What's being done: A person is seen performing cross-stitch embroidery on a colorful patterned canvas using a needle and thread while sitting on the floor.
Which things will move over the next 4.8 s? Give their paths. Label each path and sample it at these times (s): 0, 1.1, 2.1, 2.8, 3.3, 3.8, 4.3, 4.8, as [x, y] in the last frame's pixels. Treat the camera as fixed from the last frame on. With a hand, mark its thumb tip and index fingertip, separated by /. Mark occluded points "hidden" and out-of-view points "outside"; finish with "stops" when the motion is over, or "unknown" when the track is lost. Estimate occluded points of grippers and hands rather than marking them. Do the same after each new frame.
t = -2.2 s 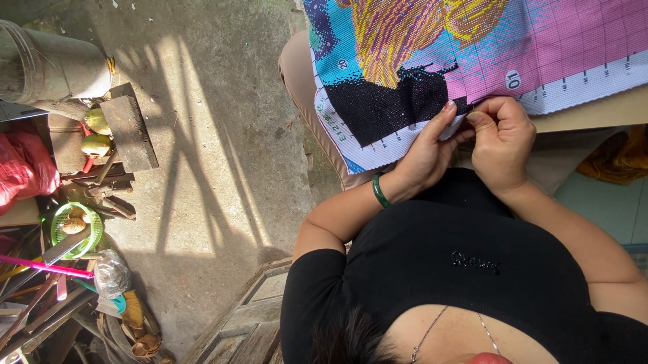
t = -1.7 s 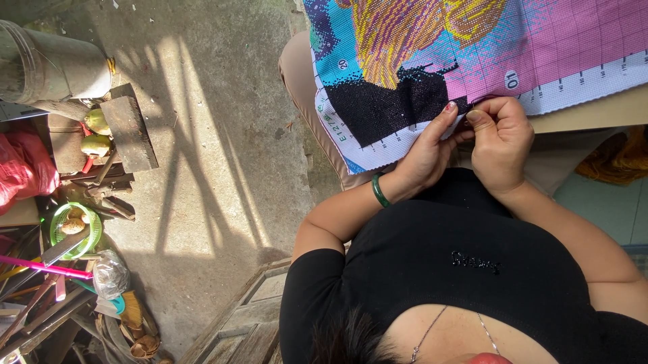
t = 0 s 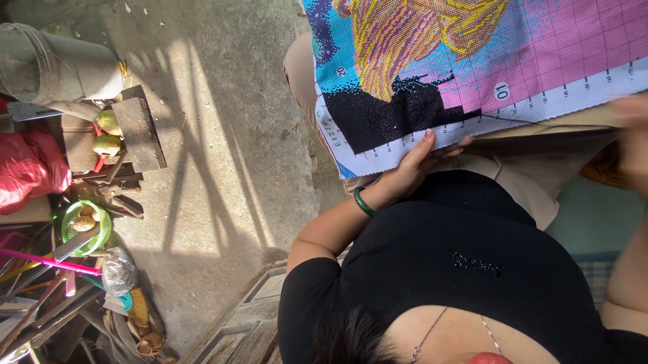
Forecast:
colorful cross-stitch canvas: [454, 73] [446, 62] [461, 59] [468, 64] stops
needle with black thread: [567, 124] [479, 99] [513, 94] [509, 113] [501, 115] [485, 118] [528, 135] [478, 128]
left hand: [432, 130]/[463, 125] [390, 143]/[395, 130] [457, 101]/[464, 84] [476, 126]/[471, 104] [472, 123]/[469, 109] [473, 120]/[470, 109] stops
right hand: [581, 123]/[576, 106] [491, 100]/[486, 99] [517, 93]/[524, 76] [519, 100]/[521, 101] [514, 112]/[509, 106] [494, 118]/[504, 121] [536, 148]/[533, 132] [486, 140]/[484, 126]

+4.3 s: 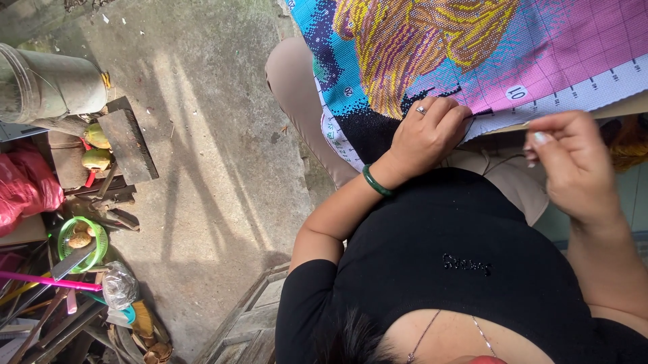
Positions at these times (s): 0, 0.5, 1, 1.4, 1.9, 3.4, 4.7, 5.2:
needle with black thread: [526, 128] [474, 123] [476, 123] [476, 124] [479, 121] [476, 120] [481, 117] [520, 146]
right hand: [535, 141]/[531, 125] [483, 135]/[480, 121] [485, 134]/[481, 122] [485, 131]/[482, 124] [486, 130]/[485, 121] [483, 127]/[480, 119] [489, 100]/[489, 97] unknown

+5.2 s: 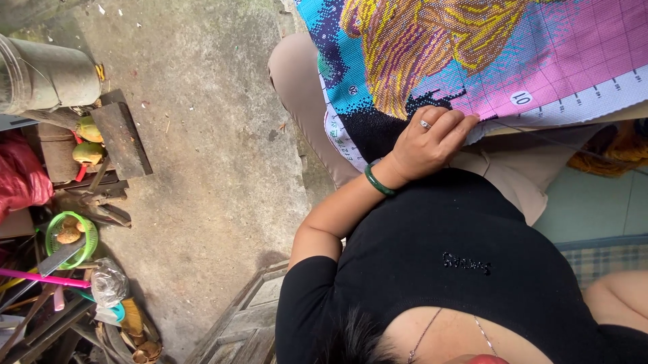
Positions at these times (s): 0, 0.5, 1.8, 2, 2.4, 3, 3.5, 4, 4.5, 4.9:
needle with black thread: [523, 152] [563, 184] [483, 126] stops
left hand: [468, 129]/[476, 116] [466, 122]/[496, 106] [467, 132]/[474, 116] [466, 135]/[475, 117] [466, 135]/[475, 117] [466, 131]/[474, 115] [465, 135]/[475, 117] [465, 131]/[474, 115] [464, 136]/[475, 117] [467, 128]/[473, 112]

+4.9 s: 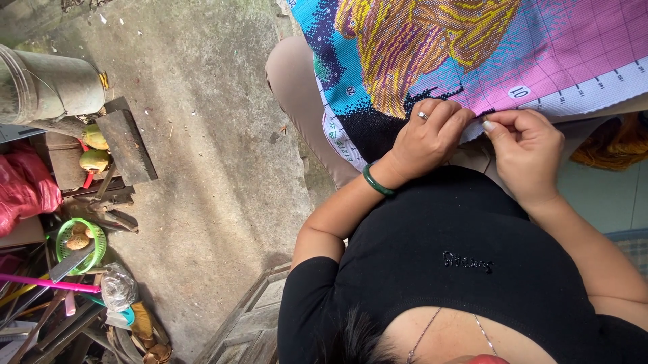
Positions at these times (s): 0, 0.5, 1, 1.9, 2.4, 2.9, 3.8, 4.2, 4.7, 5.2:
left hand: [465, 123]/[471, 107] [465, 123]/[471, 107] [465, 124]/[473, 107] [463, 123]/[473, 111] [468, 119]/[485, 106] [468, 123]/[473, 114] [465, 128]/[476, 109] stops
right hand: [491, 125]/[489, 119] [489, 119]/[499, 115] [504, 109]/[514, 116] unknown

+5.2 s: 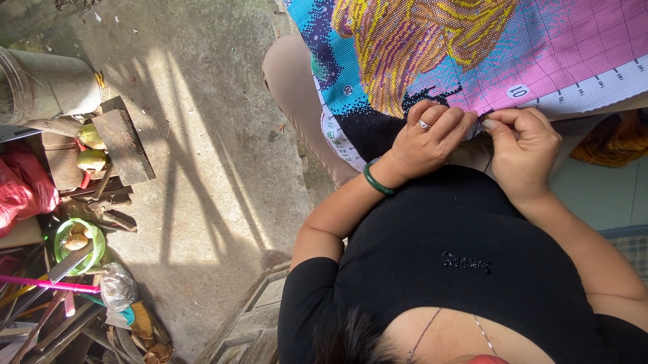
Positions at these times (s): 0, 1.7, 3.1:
needle with black thread: [483, 119] [566, 163] [482, 121]
left hand: [461, 127]/[474, 108] [467, 119]/[469, 126] [464, 122]/[475, 108]
right hand: [491, 120]/[496, 115] [581, 151]/[585, 145] [494, 127]/[489, 121]

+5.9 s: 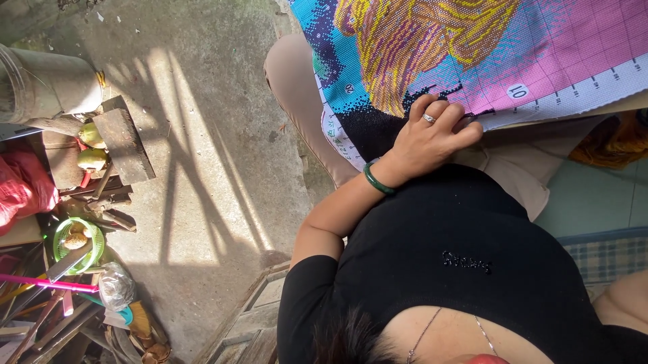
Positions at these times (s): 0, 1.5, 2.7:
needle with black thread: [567, 159] [485, 124] [488, 120]
left hand: [467, 116]/[473, 125] [466, 122]/[479, 109] [463, 126]/[474, 108]
right hand: [594, 150]/[593, 150] [499, 130]/[493, 121] [496, 120]/[497, 117]

